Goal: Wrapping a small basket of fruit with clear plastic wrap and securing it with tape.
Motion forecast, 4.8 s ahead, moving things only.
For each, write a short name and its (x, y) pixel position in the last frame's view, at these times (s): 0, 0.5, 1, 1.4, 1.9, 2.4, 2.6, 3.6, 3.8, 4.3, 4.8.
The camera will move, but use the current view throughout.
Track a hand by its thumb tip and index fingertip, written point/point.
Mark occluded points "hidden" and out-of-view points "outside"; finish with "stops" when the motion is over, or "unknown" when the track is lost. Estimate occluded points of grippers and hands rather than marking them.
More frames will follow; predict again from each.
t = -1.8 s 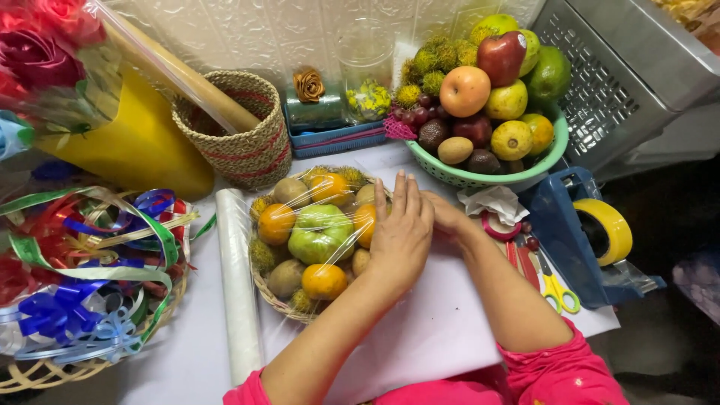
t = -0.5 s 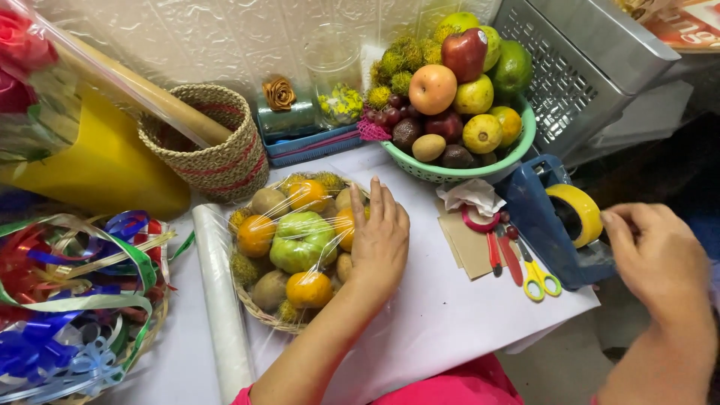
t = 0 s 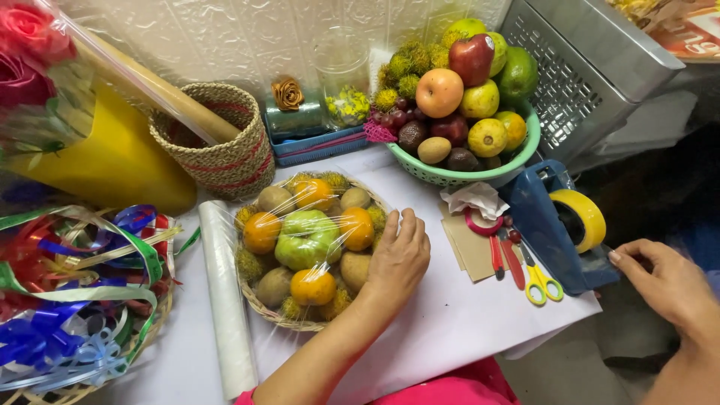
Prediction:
strip of clear tape: hidden (613, 250) (618, 250) (625, 262) (620, 262) (619, 260) (619, 258) (460, 230) (422, 221) (403, 221) (399, 221)
left hand: (416, 242)/(415, 235) (414, 263)/(412, 240) (414, 268)/(412, 246) (413, 266)/(413, 246) (414, 268)/(413, 247) (412, 267)/(411, 249) (412, 267)/(411, 249) (414, 276)/(411, 242) (415, 276)/(412, 242) (414, 279)/(412, 247) (414, 281)/(412, 251)
right hand: (615, 254)/(618, 257) (618, 257)/(625, 260) (631, 255)/(631, 260) (642, 276)/(643, 276) (631, 281)/(633, 278) (633, 282)/(636, 279) (633, 281)/(637, 277) (467, 232)/(458, 229) (426, 223)/(412, 202) (407, 223)/(398, 208) (397, 226)/(385, 208)

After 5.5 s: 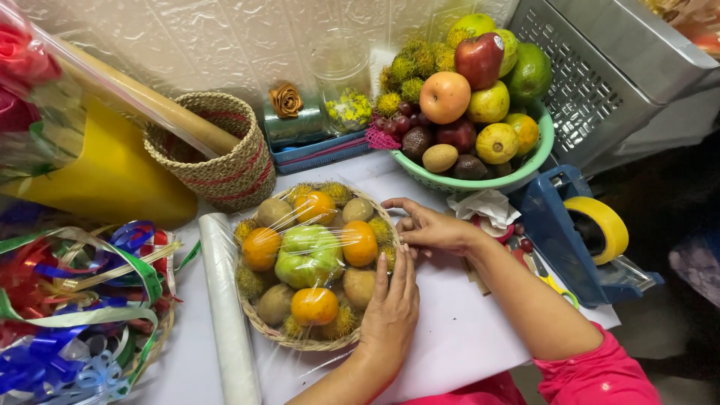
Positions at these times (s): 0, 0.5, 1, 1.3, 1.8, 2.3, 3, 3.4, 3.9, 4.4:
left hand: (412, 298)/(415, 262) (412, 298)/(412, 265) (415, 299)/(415, 262) (417, 303)/(416, 265) (406, 324)/(418, 276) (257, 321)/(216, 284) (226, 306)/(218, 277) (228, 306)/(223, 272) stops
right hand: (395, 240)/(381, 210) (398, 238)/(407, 232) (409, 236)/(398, 224) (398, 240)/(386, 216) (416, 196)/(405, 181) (426, 198)/(400, 187) (420, 211)/(392, 208) (400, 225)/(374, 209) stops

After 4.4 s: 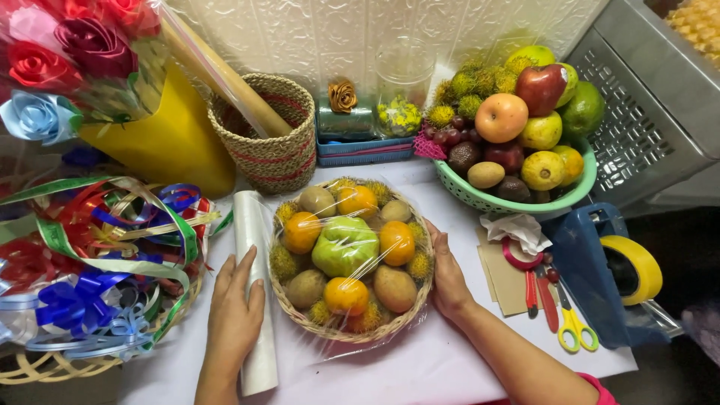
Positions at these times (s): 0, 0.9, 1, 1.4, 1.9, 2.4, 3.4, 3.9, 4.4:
left hand: (256, 283)/(253, 248) (256, 290)/(261, 261) (251, 292)/(251, 263) (338, 333)/(307, 301) (346, 368)/(358, 364) (350, 348)/(350, 337) (355, 351)/(352, 341) (354, 353)/(352, 341) (355, 355)/(352, 335)
right hand: (444, 231)/(412, 215) (450, 231)/(417, 214) (453, 230)/(420, 215) (457, 227)/(430, 210) (457, 227)/(432, 211) (455, 226)/(432, 212) (467, 233)/(461, 215) (691, 301)/(717, 282) (679, 322)/(670, 317)

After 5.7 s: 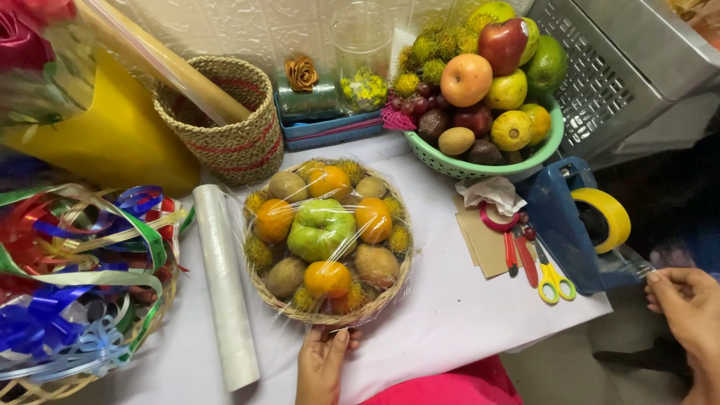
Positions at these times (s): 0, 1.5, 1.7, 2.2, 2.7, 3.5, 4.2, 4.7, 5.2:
strip of clear tape: (636, 262) (630, 261) (631, 260) (633, 259) (637, 259) (627, 286) (387, 305) (387, 321) (377, 316)
left hand: (344, 332)/(339, 312) (247, 283)/(240, 263) (245, 252)/(228, 212) (247, 225)/(233, 188) (252, 231)/(237, 194) (252, 234)/(234, 193) (256, 243)/(231, 194) (371, 344)/(357, 305) (375, 322)/(376, 326)
right hand: (651, 275)/(653, 275) (641, 278)/(636, 279) (643, 278)/(640, 277) (648, 277)/(647, 278) (651, 281)/(657, 276) (627, 296)/(631, 297) (409, 312)/(391, 303) (397, 328)/(392, 318) (388, 323)/(388, 306)

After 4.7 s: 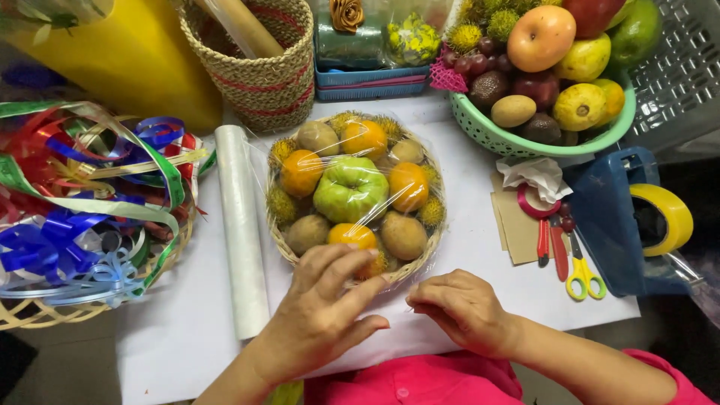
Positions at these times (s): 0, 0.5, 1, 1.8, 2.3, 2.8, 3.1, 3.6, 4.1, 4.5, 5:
strip of clear tape: (407, 299) (399, 293) (401, 295) (376, 296) (374, 289) (373, 288) (372, 289) (370, 287) (372, 285) (373, 285) hidden
left hand: (391, 322)/(382, 279) (398, 300)/(398, 304) (403, 303)/(397, 306) (367, 297)/(357, 286) (355, 285)/(363, 282) (356, 285)/(361, 284) (356, 284)/(361, 283) (354, 285)/(361, 284) (359, 288)/(361, 288) (363, 300)/(368, 293) (363, 297)/(369, 290)
right hand: (417, 307)/(413, 297) (408, 301)/(411, 284) (417, 305)/(410, 300) (390, 304)/(391, 299) (386, 295)/(389, 292) (383, 301)/(383, 294) (380, 303)/(383, 298) (383, 296)/(380, 292) stops

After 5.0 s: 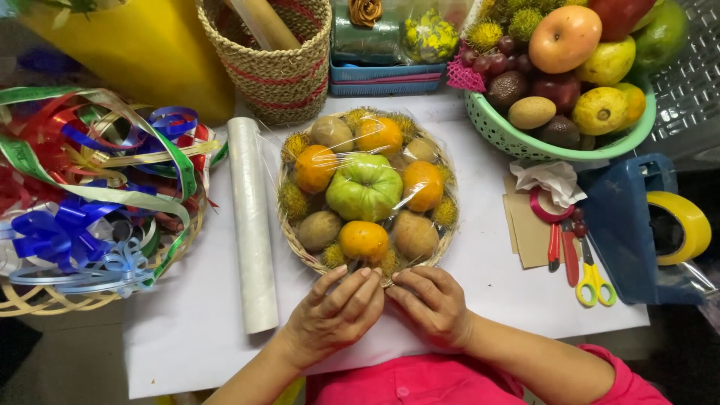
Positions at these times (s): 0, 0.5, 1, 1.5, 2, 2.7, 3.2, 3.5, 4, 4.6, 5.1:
right hand: (399, 295)/(391, 286) (396, 295)/(393, 286) (390, 301)/(392, 289) (406, 306)/(395, 289) (413, 312)/(396, 290) (401, 287)/(396, 277) (430, 290)/(444, 266) (419, 303)/(440, 285) (430, 285)/(422, 278) (438, 294)/(427, 288) (403, 302)/(405, 287)

